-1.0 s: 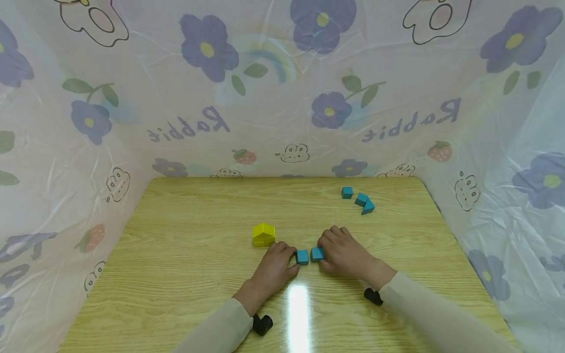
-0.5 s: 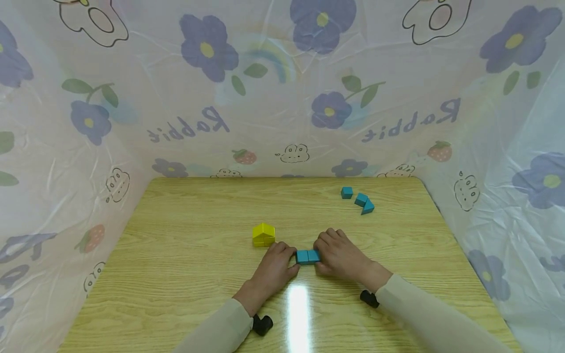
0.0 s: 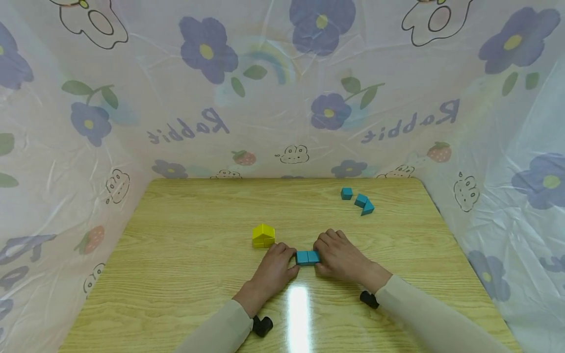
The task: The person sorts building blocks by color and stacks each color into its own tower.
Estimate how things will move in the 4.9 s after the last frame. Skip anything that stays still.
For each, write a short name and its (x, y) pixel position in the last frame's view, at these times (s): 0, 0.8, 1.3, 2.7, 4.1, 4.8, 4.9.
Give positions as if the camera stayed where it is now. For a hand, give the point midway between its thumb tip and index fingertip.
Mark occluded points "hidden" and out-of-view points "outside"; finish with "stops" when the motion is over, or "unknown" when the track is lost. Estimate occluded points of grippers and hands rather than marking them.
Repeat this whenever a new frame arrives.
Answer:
blue cube block: (347, 193) (347, 193) (347, 193) (345, 195) (304, 253) stops
right hand: (319, 259) (320, 259) (334, 227) (353, 195) (312, 254) stops

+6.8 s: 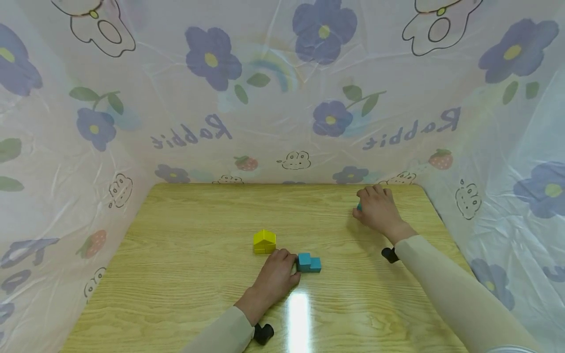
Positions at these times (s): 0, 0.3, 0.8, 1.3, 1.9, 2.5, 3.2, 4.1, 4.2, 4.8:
blue cube block: (360, 207) (362, 206) (361, 206) (360, 208) (343, 218) (325, 250) (317, 260) stops
right hand: (359, 203) (366, 205) (368, 209) (366, 210) (350, 221) (331, 252) (323, 261) (322, 262) (322, 262) (326, 247)

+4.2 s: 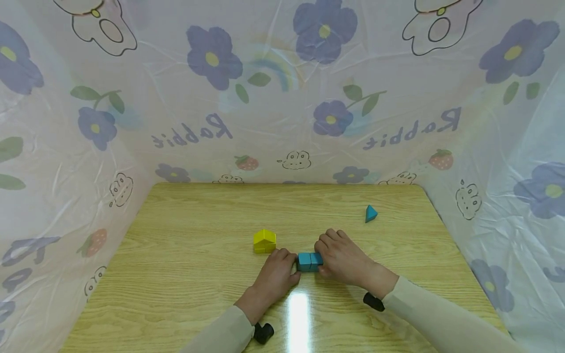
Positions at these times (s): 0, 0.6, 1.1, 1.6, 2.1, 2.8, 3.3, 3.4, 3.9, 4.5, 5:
blue triangular block: (371, 213) (371, 213) (370, 213) (370, 212) (369, 211) (365, 216) (362, 217) (360, 218) (341, 221) (311, 249) (308, 255)
right hand: (323, 262) (327, 247) (357, 213) (379, 211) (376, 216) (373, 218) (372, 221) (370, 220) (350, 223) (321, 250) (318, 256)

